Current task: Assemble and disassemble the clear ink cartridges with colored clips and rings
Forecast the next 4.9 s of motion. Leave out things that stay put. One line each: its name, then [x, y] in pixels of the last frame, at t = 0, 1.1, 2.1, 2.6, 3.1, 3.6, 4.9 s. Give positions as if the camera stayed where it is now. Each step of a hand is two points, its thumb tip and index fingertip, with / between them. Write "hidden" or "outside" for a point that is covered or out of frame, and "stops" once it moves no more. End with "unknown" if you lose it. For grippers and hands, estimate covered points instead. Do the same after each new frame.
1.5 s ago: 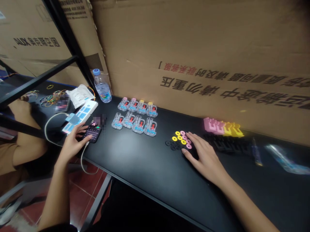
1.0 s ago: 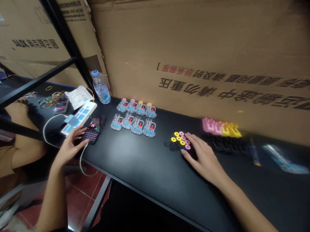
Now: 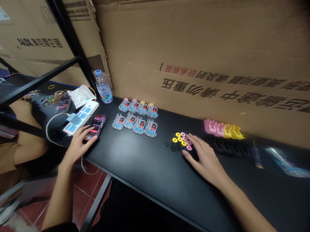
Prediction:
yellow ring: [184, 143] [184, 143] [184, 143] [184, 143] [184, 143] [184, 143] [191, 149]
left hand: [96, 136]/[94, 127] [174, 140]/[172, 125] [167, 141]/[170, 128] [174, 158]/[178, 152] [174, 155]/[178, 150] [175, 156]/[178, 147] [179, 161]/[182, 155]
right hand: [184, 151]/[185, 135] [184, 150]/[186, 134] [190, 147]/[190, 135] [199, 152]/[188, 148] [187, 156]/[180, 144] [192, 153]/[185, 144] [195, 153]/[186, 145]

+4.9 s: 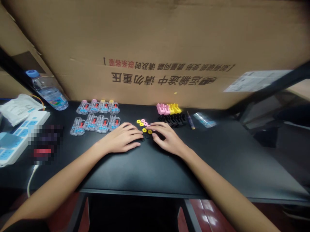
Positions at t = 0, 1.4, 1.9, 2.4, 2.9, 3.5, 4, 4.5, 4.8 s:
left hand: [141, 144]/[144, 139] [138, 141]/[140, 141] [131, 127]/[134, 125] [133, 135]/[138, 131] [137, 137]/[138, 125] [142, 142]/[144, 133] [142, 146]/[146, 138] [139, 143]/[143, 138] [132, 131]/[137, 124]
right hand: [153, 133]/[145, 129] [153, 138]/[145, 135] [154, 137]/[144, 134] [153, 136]/[145, 135] [152, 138]/[143, 137] [155, 135]/[147, 135] [154, 140]/[145, 141] [155, 136]/[147, 138] [159, 130]/[151, 128]

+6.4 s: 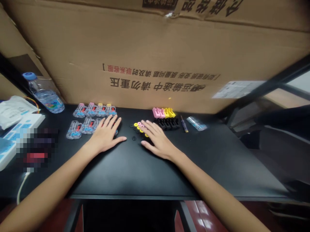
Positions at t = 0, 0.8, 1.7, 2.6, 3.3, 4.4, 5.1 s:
black plastic clip: [157, 122] [157, 122] [157, 122] [157, 122] [158, 121] [152, 127] [127, 135]
left hand: [126, 137]/[121, 118] [138, 158]/[139, 138] [122, 143]/[124, 121] [130, 140]/[137, 133] [114, 137]/[115, 116] [132, 140]/[131, 119] [129, 145]/[130, 128]
right hand: [143, 141]/[139, 124] [147, 138]/[145, 122] [159, 136]/[153, 118] [149, 143]/[140, 140] [160, 118]/[162, 121] [151, 121]/[152, 126] [141, 131]/[139, 130]

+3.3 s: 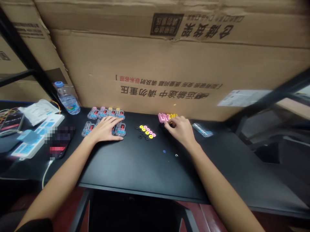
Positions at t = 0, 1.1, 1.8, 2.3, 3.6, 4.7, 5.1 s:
black plastic clip: [164, 126] [158, 130] [135, 137] [134, 137] [133, 131] [138, 139] [139, 139]
black ring: [140, 137] [140, 137] [140, 137] [140, 138] [139, 128] hidden hidden
left hand: [122, 138]/[124, 119] [139, 140]/[138, 121] [136, 146]/[137, 130] [136, 146]/[137, 131] [136, 138]/[139, 128] [136, 143]/[143, 135] [137, 141]/[141, 135]
right hand: [166, 123]/[168, 126] [157, 124]/[158, 130] [147, 133]/[145, 133] [141, 141]/[140, 140] [145, 134]/[142, 133] [142, 138]/[140, 133] [145, 139]/[141, 133]

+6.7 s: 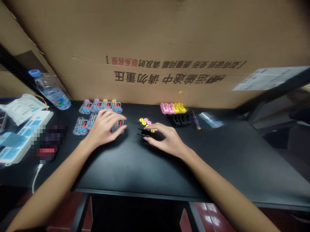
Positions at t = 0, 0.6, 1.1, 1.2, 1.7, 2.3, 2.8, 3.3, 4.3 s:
clear cartridge with black tip: [118, 125] [119, 128] [129, 133] [131, 131] [133, 133] [134, 131] [135, 136] [132, 136] [139, 119]
left hand: [124, 127]/[126, 121] [124, 137]/[124, 120] [132, 138]/[132, 121] [132, 137]/[132, 123] [135, 140]/[133, 135] [136, 139]/[136, 130] [133, 136]/[136, 132] [128, 132]/[132, 134] [136, 132]/[132, 123]
right hand: [145, 138]/[144, 130] [147, 134]/[145, 127] [143, 135]/[144, 129] [143, 135]/[144, 130] [140, 139]/[140, 133] [139, 138]/[140, 132] [141, 140]/[139, 132] [149, 133]/[142, 124] [140, 132]/[140, 131]

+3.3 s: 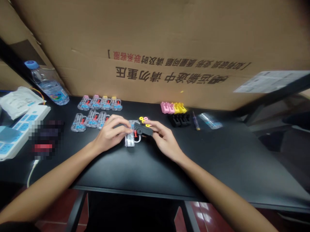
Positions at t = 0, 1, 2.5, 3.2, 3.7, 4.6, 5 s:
clear cartridge with black tip: [132, 134] [140, 117] [133, 116] [154, 109] [153, 107] stops
black plastic clip: [144, 130] [142, 128] [137, 124] [158, 114] [157, 110] stops
left hand: [128, 130]/[132, 132] [136, 130]/[132, 121] [138, 133]/[133, 113] [136, 136]/[138, 135] [123, 120]/[121, 108] [131, 132]/[134, 130] [131, 132]/[133, 131]
right hand: [149, 132]/[142, 122] [140, 131]/[140, 129] [144, 129]/[140, 126] [160, 118]/[156, 113] [157, 120]/[154, 111] [174, 112]/[172, 113] [151, 119]/[148, 111]

